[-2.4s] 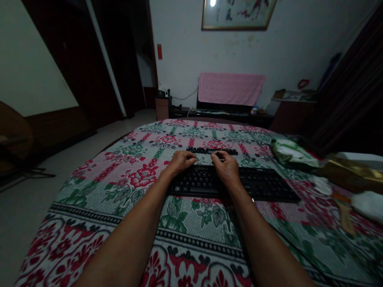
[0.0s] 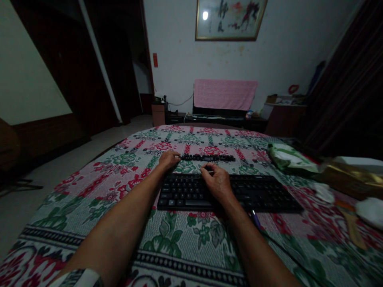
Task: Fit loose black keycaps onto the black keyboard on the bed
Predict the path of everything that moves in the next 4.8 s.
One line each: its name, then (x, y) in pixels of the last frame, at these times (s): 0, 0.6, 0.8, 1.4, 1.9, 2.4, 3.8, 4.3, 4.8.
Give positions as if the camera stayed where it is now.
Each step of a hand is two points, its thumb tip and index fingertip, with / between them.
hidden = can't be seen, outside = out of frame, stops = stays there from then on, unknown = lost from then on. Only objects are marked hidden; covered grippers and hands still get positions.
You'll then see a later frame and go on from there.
black keyboard: (229, 193) (229, 193) (230, 193) (239, 190) stops
small black-handled keycap puller: (208, 169) (208, 166) (209, 167) (221, 168) (215, 166) (214, 166) (214, 168) (217, 168) (209, 166)
left hand: (179, 159)/(179, 155) (187, 179)/(189, 165) (190, 205)/(196, 176) (213, 212)/(206, 171) (203, 214)/(201, 176) stops
right hand: (202, 168)/(201, 169) (202, 165)/(201, 166) (203, 165)/(201, 165) (216, 167)/(214, 166) (210, 168)/(208, 168) (210, 169)/(208, 168) (210, 171)/(208, 170) (213, 169)/(211, 170) (207, 168)/(205, 165)

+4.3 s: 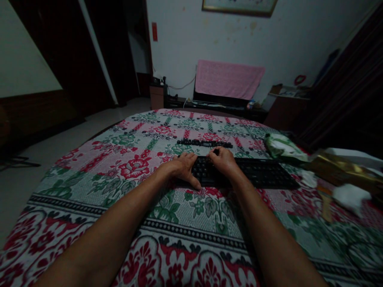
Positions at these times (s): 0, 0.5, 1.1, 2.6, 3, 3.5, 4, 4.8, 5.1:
small black-handled keycap puller: (215, 152) (208, 150) (213, 148) (211, 152) stops
black keycap: hidden hidden (204, 153) (170, 148) (172, 149) (172, 142) (177, 142) stops
left hand: (200, 190)/(199, 158) (200, 189)/(200, 159) (204, 162)/(210, 153) (169, 153)/(171, 147) (170, 152)/(172, 150) (171, 145)/(172, 144) (174, 142)/(175, 139) (173, 143)/(175, 136) (178, 150)/(179, 148)

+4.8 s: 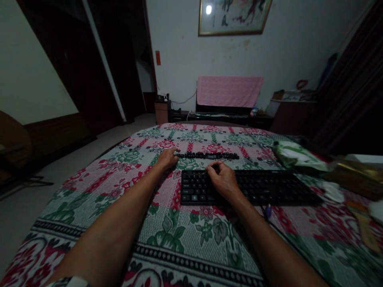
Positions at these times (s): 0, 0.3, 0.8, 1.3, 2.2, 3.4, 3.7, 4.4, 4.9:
small black-handled keycap puller: (215, 167) (215, 167) (215, 167) (209, 169) (215, 164) (203, 166) (210, 164) (209, 162) (211, 157)
black keycap: hidden hidden hidden hidden hidden hidden hidden (196, 169) (189, 164)
left hand: (177, 157)/(178, 149) (182, 164)/(182, 162) (188, 170)/(188, 173) (189, 171)/(189, 173) (198, 189)/(195, 181) (198, 201)/(195, 176) (199, 201)/(195, 177) (202, 177)/(205, 165) (189, 169)/(191, 167)
right hand: (209, 166)/(209, 167) (209, 166)/(209, 166) (210, 168)/(209, 167) (205, 171)/(204, 169) (211, 165)/(209, 168) (203, 169)/(202, 166) (206, 167)/(205, 166) (209, 159)/(208, 160) (206, 158)/(205, 158)

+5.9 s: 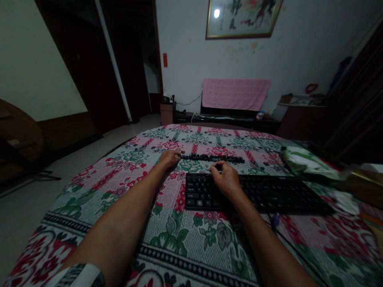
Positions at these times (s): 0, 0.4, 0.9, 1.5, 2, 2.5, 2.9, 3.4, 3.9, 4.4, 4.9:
small black-handled keycap puller: (217, 167) (216, 167) (217, 167) (220, 169) (215, 170) (209, 172) (208, 173) (213, 169) (217, 167) (211, 168) (215, 168)
left hand: (178, 158)/(180, 154) (178, 159)/(179, 154) (178, 159)/(179, 150) (188, 170)/(190, 169) (193, 173)/(195, 174) (193, 173)/(194, 174) (193, 174)/(195, 174) (193, 174)/(195, 174) (204, 177)/(204, 170) (202, 175)/(201, 175) (203, 175)/(203, 175)
right hand: (213, 167)/(212, 168) (212, 167)/(211, 167) (212, 168)/(211, 168) (216, 168)/(214, 168) (210, 172)/(208, 172) (205, 174)/(204, 172) (206, 176)/(205, 172) (210, 172)/(210, 169) (214, 168)/(214, 166) (206, 169)/(207, 167) (212, 167)/(213, 165)

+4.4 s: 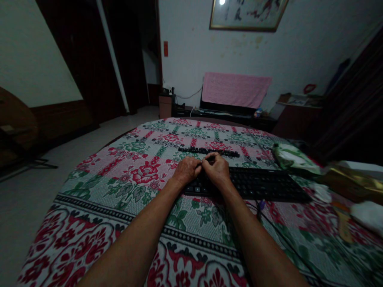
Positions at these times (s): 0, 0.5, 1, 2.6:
black keycap: (200, 163) (202, 164) (179, 159) (176, 149)
left hand: (201, 166)/(200, 166) (202, 167)/(201, 167) (177, 163)/(179, 163) (176, 151)/(174, 143)

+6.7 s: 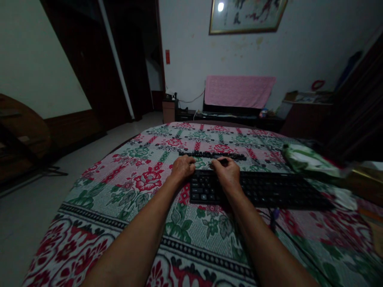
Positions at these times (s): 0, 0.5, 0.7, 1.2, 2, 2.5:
small black-handled keycap puller: (220, 163) (219, 165) (219, 165) (219, 164) (218, 165) (212, 164)
black keycap: (194, 162) (183, 161) (181, 159) (176, 155) (177, 153) hidden
left hand: (193, 164)/(195, 162) (183, 166)/(185, 164) (180, 163)/(182, 161) (175, 159)/(177, 159) (176, 155)/(178, 151) (195, 160)/(196, 159)
right hand: (215, 160)/(217, 159) (213, 164)/(215, 163) (213, 164)/(215, 164) (213, 164)/(215, 164) (213, 164)/(214, 164) (207, 165)/(208, 164)

